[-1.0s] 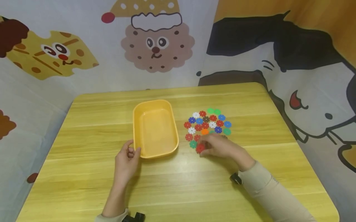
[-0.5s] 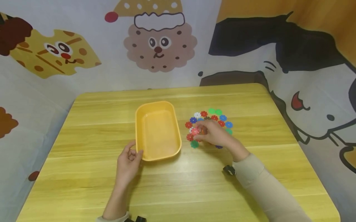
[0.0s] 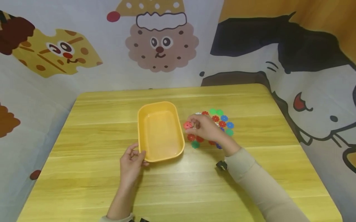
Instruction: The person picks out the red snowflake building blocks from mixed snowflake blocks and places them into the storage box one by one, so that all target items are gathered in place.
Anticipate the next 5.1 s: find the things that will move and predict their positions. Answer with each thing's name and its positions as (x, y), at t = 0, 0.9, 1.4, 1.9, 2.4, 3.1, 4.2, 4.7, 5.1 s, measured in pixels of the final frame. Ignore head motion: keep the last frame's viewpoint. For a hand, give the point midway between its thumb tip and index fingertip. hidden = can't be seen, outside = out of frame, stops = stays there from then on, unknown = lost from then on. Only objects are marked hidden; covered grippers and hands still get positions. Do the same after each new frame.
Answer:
red snowflake block: (188, 125) (166, 118) (158, 119) (155, 118) stops
right hand: (186, 129) (164, 120) (157, 120) (155, 117) (152, 125) (160, 119) (189, 122) (195, 129) (199, 139)

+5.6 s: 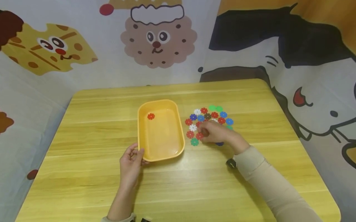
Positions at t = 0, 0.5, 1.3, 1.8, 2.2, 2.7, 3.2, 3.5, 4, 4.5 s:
red snowflake block: (200, 136) (200, 135) (194, 125) (179, 117) (168, 115) (160, 115) (154, 118) (153, 121) stops
right hand: (202, 138) (201, 138) (193, 127) (178, 119) (167, 117) (159, 116) (153, 119) (154, 124) (156, 128) (152, 120)

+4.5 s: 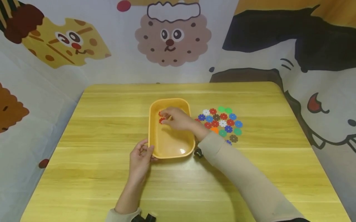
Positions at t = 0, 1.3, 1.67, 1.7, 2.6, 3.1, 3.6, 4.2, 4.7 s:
red snowflake block: (198, 134) (198, 134) (198, 134) (198, 134) (197, 134) (198, 133) (199, 131) (199, 120) (190, 116)
right hand: (161, 118) (193, 116) (196, 124) (196, 125) (198, 136) (197, 135) (198, 134) (199, 121) (189, 118)

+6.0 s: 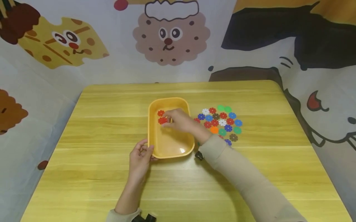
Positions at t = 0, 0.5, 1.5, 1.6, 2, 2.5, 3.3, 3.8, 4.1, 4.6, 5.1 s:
right hand: (163, 122) (162, 129) (164, 122) (167, 121) (176, 117) (189, 117) (205, 121) (212, 128) (217, 136) (221, 142) (216, 140)

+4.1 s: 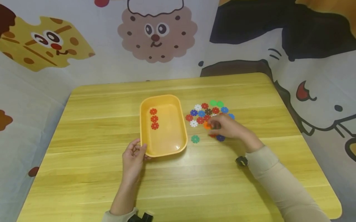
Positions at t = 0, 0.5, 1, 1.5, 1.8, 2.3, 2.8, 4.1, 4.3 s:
red snowflake block: (212, 134) (212, 133) (208, 132) (208, 131) (203, 126) (193, 119) (181, 120) (157, 123) (156, 125)
left hand: (144, 143) (144, 143) (144, 142) (145, 142) (144, 142) (146, 141) (146, 140) (146, 136) (146, 135)
right hand: (209, 131) (214, 137) (209, 135) (208, 134) (203, 130) (193, 122) (181, 122) (157, 125) (156, 127)

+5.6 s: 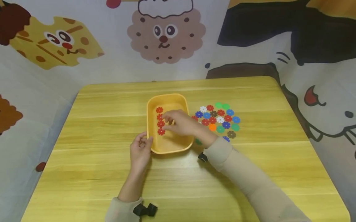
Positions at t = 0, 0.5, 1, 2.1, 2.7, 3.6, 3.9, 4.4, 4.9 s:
red snowflake block: (205, 122) (205, 122) (205, 122) (205, 122) (205, 122) (206, 123) (205, 123) (202, 118) (195, 116)
right hand: (163, 123) (176, 115) (186, 112) (202, 118) (205, 124) (204, 124) (204, 126) (200, 121) (193, 119)

